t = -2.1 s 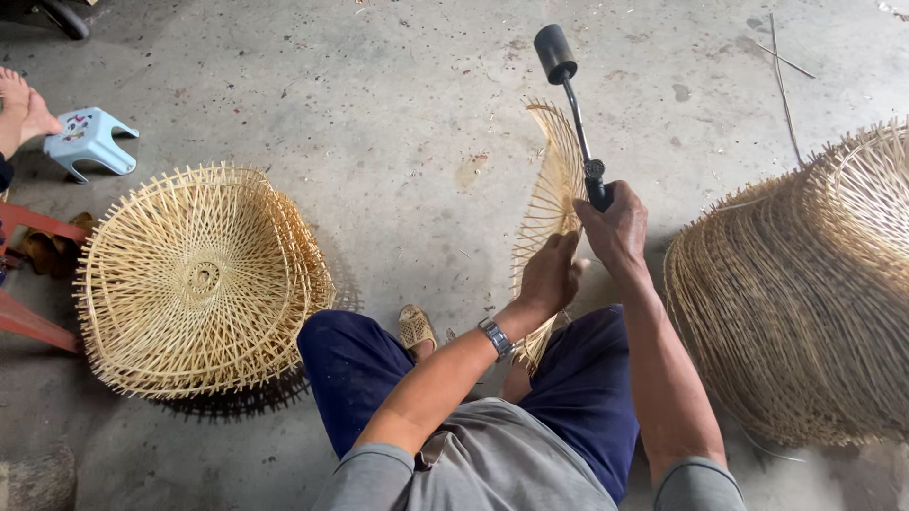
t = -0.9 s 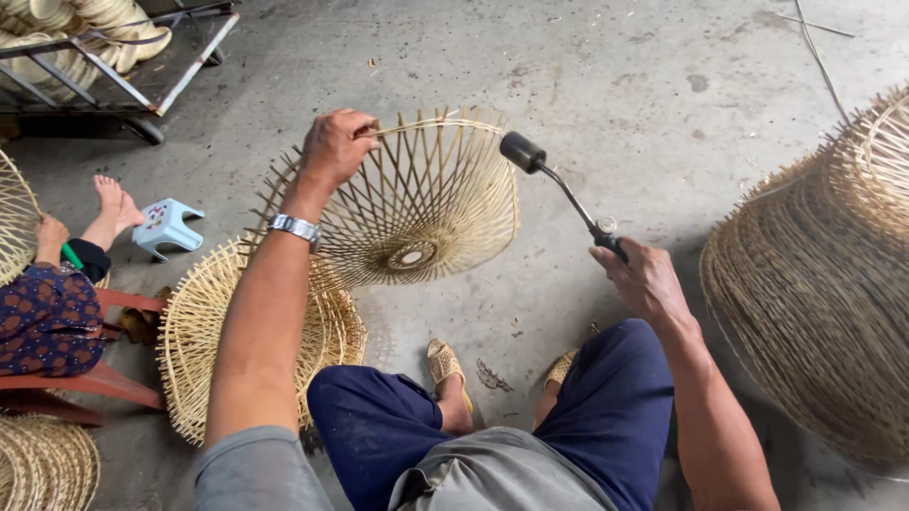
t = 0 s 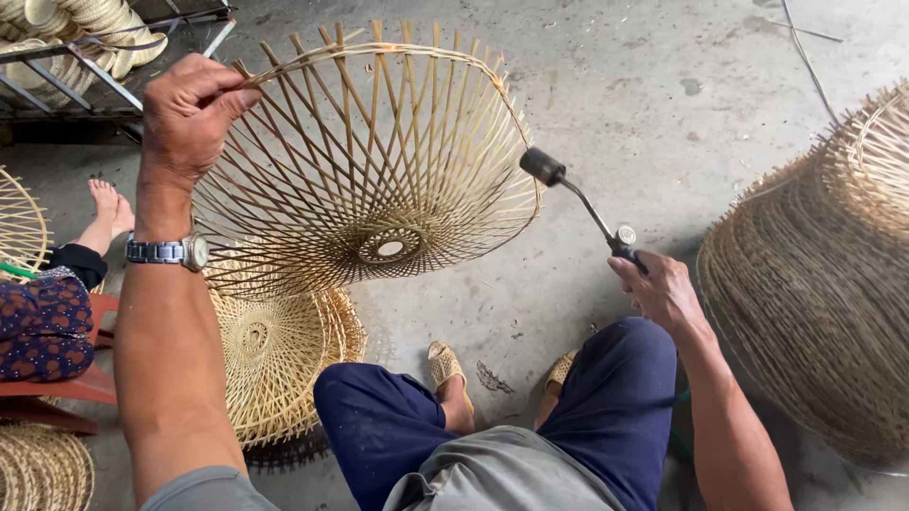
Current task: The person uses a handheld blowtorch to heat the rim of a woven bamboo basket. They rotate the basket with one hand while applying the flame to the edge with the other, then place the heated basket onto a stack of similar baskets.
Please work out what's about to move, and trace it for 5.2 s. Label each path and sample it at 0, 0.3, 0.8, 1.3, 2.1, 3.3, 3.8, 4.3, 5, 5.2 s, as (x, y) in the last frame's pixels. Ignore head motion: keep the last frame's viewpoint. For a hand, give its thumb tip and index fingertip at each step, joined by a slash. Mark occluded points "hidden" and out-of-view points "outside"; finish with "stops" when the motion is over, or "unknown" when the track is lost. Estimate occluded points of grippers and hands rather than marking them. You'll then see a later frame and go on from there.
handheld gas blowtorch: (592, 213) (598, 212) (594, 211) (606, 220) (583, 236) (504, 283) (502, 267) (488, 263) (529, 242) (548, 224)
woven bamboo basket: (372, 192) (363, 184) (356, 182) (357, 171) (357, 144) hidden hidden (400, 146) (402, 147) (391, 156)
left hand: (254, 95)/(249, 91) (217, 77)/(209, 73) (194, 81)/(185, 69) (148, 58)/(150, 54) (60, 51)/(70, 56) unknown
right hand: (612, 260)/(624, 282) (617, 258)/(629, 280) (615, 258)/(631, 283) (623, 270)/(635, 293) (603, 278)/(616, 299) (541, 312)/(563, 330) (545, 307)/(558, 316) (531, 311)/(539, 301) (563, 291)/(576, 307) (570, 283)/(581, 301)

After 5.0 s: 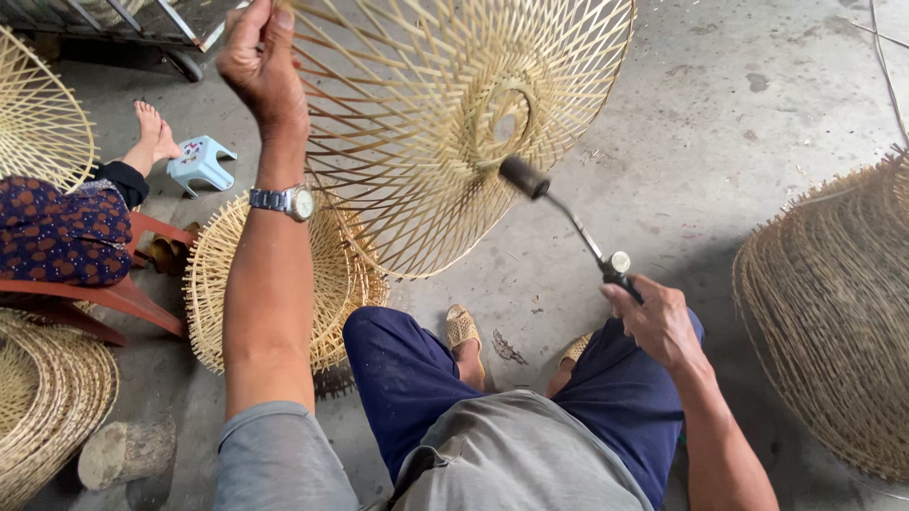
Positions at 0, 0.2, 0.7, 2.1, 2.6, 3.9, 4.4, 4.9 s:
handheld gas blowtorch: (579, 230) (603, 215) (606, 234) (641, 199) (642, 141) (582, 178) (563, 174) (582, 199)
woven bamboo basket: (466, 114) (453, 122) (437, 129) (430, 152) (452, 167) (446, 179) (469, 186) (482, 185)
left hand: (283, 12)/outside (258, 13)/(251, 2) (236, 21)/(233, 17) (276, 54)/(268, 46) (324, 67)/(317, 56) (428, 66)/(416, 65) (431, 76)/(429, 62) (429, 83)/(427, 59)
right hand: (608, 285)/(618, 303) (616, 278)/(623, 298) (626, 287)/(634, 312) (671, 247)/(686, 267) (666, 207)/(675, 233) (600, 238)/(611, 251) (593, 244)/(599, 241) (607, 266)/(617, 262)

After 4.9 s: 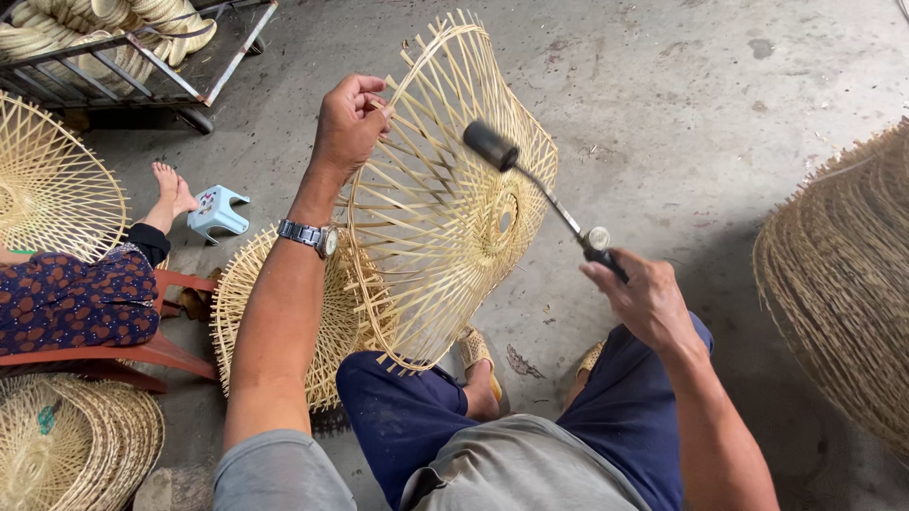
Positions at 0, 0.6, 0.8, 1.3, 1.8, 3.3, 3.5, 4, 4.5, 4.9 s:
handheld gas blowtorch: (555, 203) (573, 235) (581, 234) (615, 195) (566, 184) (541, 294) (540, 225) (548, 280) (581, 232) (589, 237)
woven bamboo basket: (457, 199) (440, 179) (427, 173) (425, 181) (435, 191) hidden (402, 133) (400, 153) (408, 163) (407, 168)
left hand: (390, 107)/(386, 83) (345, 81)/(347, 78) (298, 71)/(300, 69) (281, 87)/(280, 82) (309, 96)/(309, 91) unknown
right hand: (587, 269)/(599, 263) (597, 283)/(612, 302) (599, 281)/(613, 306) (630, 239)/(641, 266) (610, 236)/(624, 258) (586, 330)/(605, 349) (584, 287)/(597, 302) (589, 307)/(608, 329) (619, 282)/(630, 308) (620, 291)/(634, 317)

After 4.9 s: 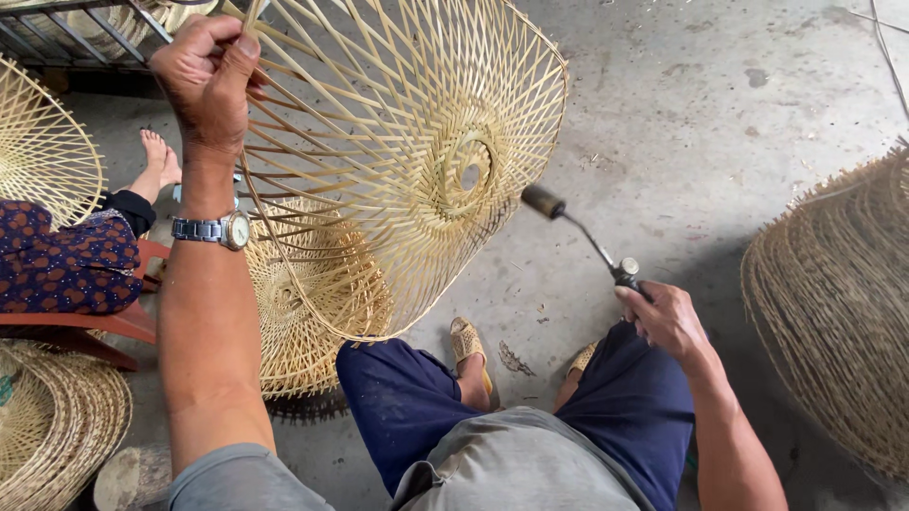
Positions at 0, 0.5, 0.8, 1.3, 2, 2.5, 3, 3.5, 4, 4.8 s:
handheld gas blowtorch: (591, 240) (566, 221) (579, 164) (559, 154) (539, 138) (552, 252) (582, 223) (627, 183) (687, 229) (708, 269)
woven bamboo basket: (423, 159) (435, 163) (448, 173) (465, 181) (450, 160) (447, 165) (414, 140) (405, 158) (441, 219) (479, 284)
left hand: (253, 33)/(254, 30) (294, 45)/(297, 44) (340, 62)/(343, 58) (364, 63)/(365, 57) (362, 63)/(353, 50) (323, 32)/(321, 40) outside/(254, 9) (226, 23)/(220, 24) unknown
right hand: (619, 293)/(630, 319) (620, 266)/(632, 286) (632, 224)/(642, 246) (610, 217)/(616, 225) (587, 205)/(598, 212) (609, 298)/(616, 298) (621, 267)/(634, 290) (650, 253)/(653, 268) (688, 287)/(689, 301) (699, 326)/(702, 344)

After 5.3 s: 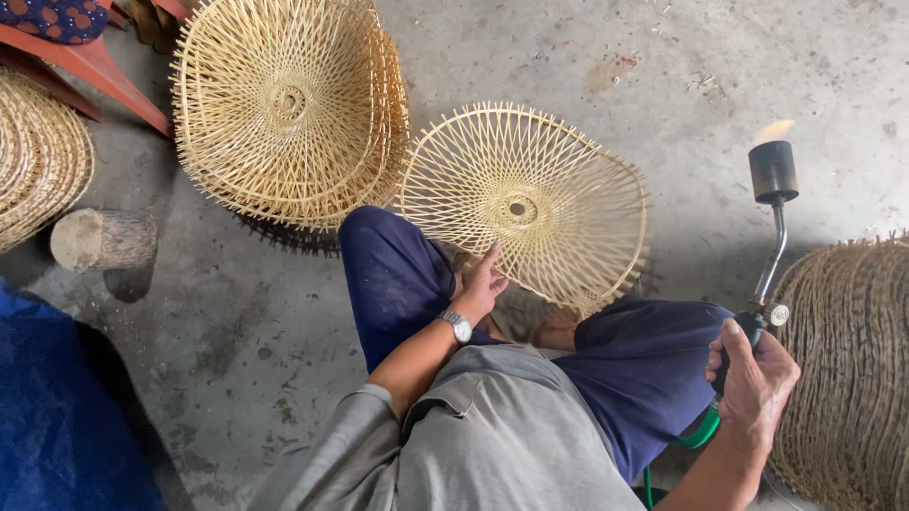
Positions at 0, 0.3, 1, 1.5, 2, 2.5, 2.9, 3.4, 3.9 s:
handheld gas blowtorch: (773, 264) (768, 266) (764, 272) (751, 271) (754, 277) (751, 272) (754, 273) (731, 282) (727, 272)
woven bamboo basket: (521, 207) (536, 194) (528, 160) (536, 168) (538, 196) (540, 190) (527, 174) (535, 182) (538, 166)
left hand: (497, 247)/(489, 252) (518, 235)/(510, 237) (492, 198)/(494, 169) (465, 198)/(477, 172) (480, 219)/(479, 183) (487, 212)/(481, 192) (457, 187)/(447, 187) (480, 231)/(477, 227) (503, 227)/(492, 209)
right hand: (731, 322)/(724, 332) (727, 326)/(720, 337) (722, 328)/(714, 342) (712, 330)/(705, 345) (716, 333)/(708, 351) (713, 330)/(706, 346) (712, 332)/(705, 336) (704, 331)/(697, 329) (700, 324)/(694, 324)

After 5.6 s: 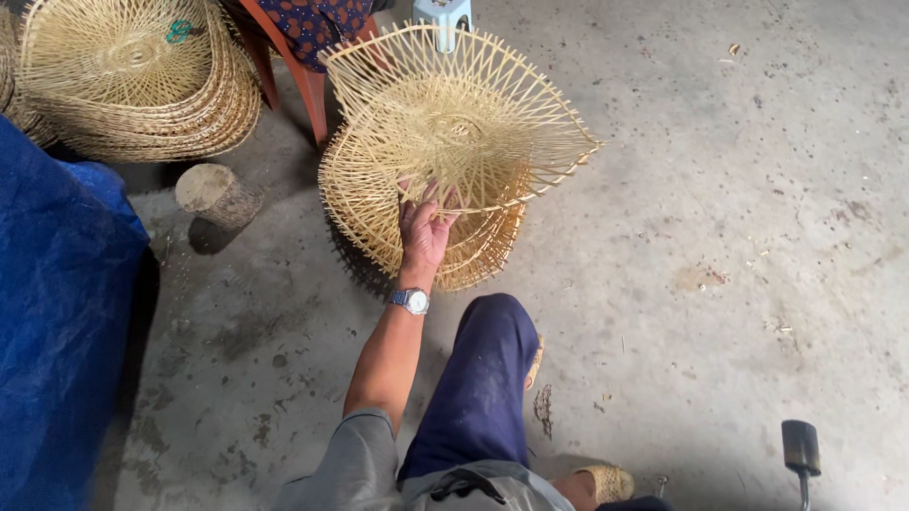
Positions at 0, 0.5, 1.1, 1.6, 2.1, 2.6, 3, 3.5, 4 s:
handheld gas blowtorch: hidden hidden (802, 506) outside outside outside outside outside outside
woven bamboo basket: (459, 125) (424, 158) (424, 158) (424, 158) (424, 158) hidden hidden hidden hidden
left hand: (436, 206)/(407, 176) (430, 279)/(410, 283) (451, 359)/(449, 359) (618, 361)/(623, 343) outside outside outside outside outside

